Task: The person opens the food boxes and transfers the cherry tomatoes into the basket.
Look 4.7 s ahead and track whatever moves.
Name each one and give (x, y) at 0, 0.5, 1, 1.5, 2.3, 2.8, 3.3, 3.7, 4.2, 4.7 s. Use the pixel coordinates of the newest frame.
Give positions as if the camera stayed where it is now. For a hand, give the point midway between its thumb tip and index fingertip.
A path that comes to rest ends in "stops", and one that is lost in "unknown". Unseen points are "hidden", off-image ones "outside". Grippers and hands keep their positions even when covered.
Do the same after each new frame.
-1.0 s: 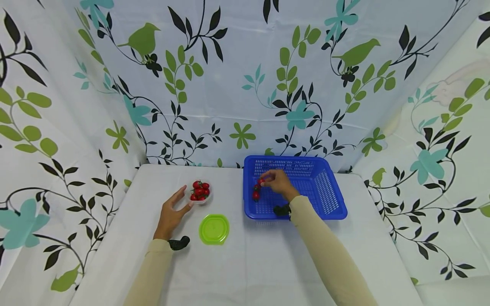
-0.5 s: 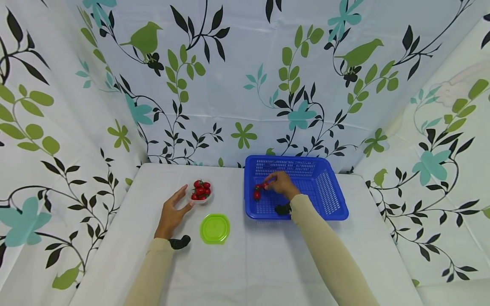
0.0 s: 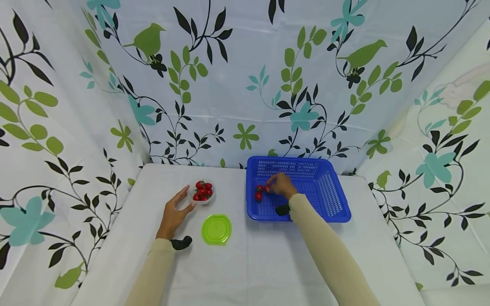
right hand: (264, 189) (264, 177) (247, 168) (230, 171) (209, 177) (203, 181) (199, 183) (196, 187) (193, 185) (190, 187)

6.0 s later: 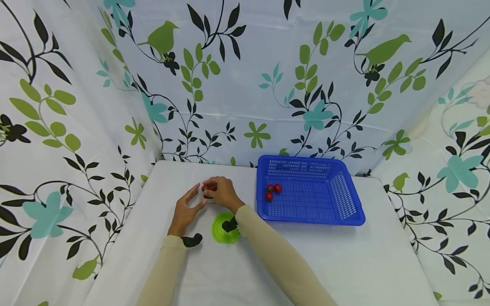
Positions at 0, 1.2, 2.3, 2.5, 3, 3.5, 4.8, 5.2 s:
red cherry tomato: (208, 186) (224, 174) (260, 171) (265, 173) (274, 183) (277, 189) (278, 202) (278, 202)
right hand: (200, 187) (220, 172) (258, 170) (263, 172) (272, 182) (276, 189) (277, 186) (266, 176)

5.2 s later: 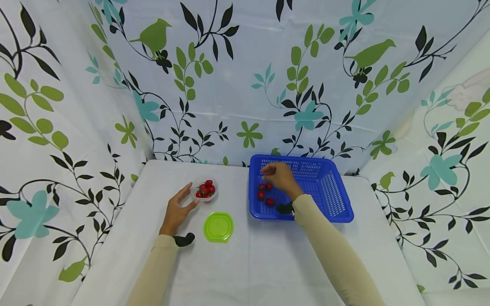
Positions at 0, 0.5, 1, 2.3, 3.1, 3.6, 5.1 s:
right hand: (258, 175) (237, 174) (220, 176) (200, 184) (197, 188) (197, 188) (219, 172)

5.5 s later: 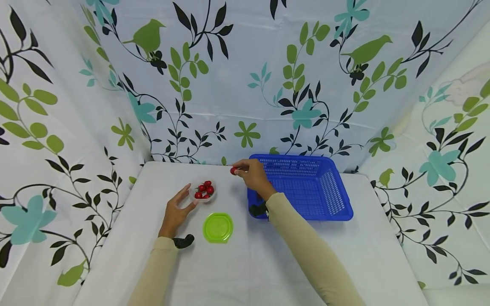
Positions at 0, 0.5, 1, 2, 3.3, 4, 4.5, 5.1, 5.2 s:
red cherry tomato: (234, 171) (248, 170) (261, 173) (274, 181) (277, 185) stops
right hand: (230, 169) (246, 169) (258, 172) (272, 180) (274, 184) (255, 167) (232, 167) (210, 177) (207, 179)

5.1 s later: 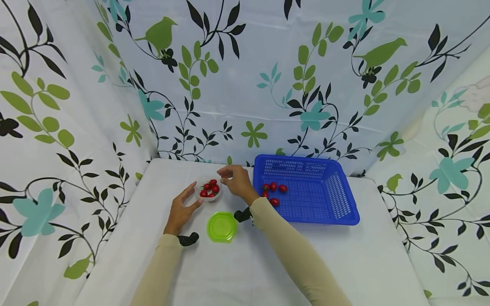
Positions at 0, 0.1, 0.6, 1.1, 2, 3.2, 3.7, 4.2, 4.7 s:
red cherry tomato: hidden hidden hidden hidden hidden (205, 187) (210, 180) (220, 174) (233, 171)
right hand: (216, 176) (213, 178) (207, 182) (206, 184) (200, 192) (202, 184) (209, 177) (218, 170) (231, 167)

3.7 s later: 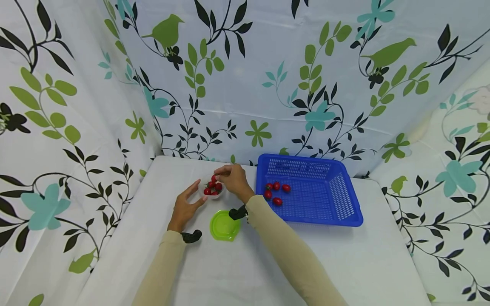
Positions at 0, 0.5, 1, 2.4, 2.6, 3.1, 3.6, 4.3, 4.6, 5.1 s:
red cherry tomato: (214, 178) (224, 172) (237, 170) (277, 172) (282, 173) (285, 179) (286, 184) (283, 188) (280, 194) (280, 194)
right hand: (212, 175) (221, 169) (235, 166) (276, 169) (279, 170) (283, 176) (282, 181) (282, 186) (280, 180) (258, 170)

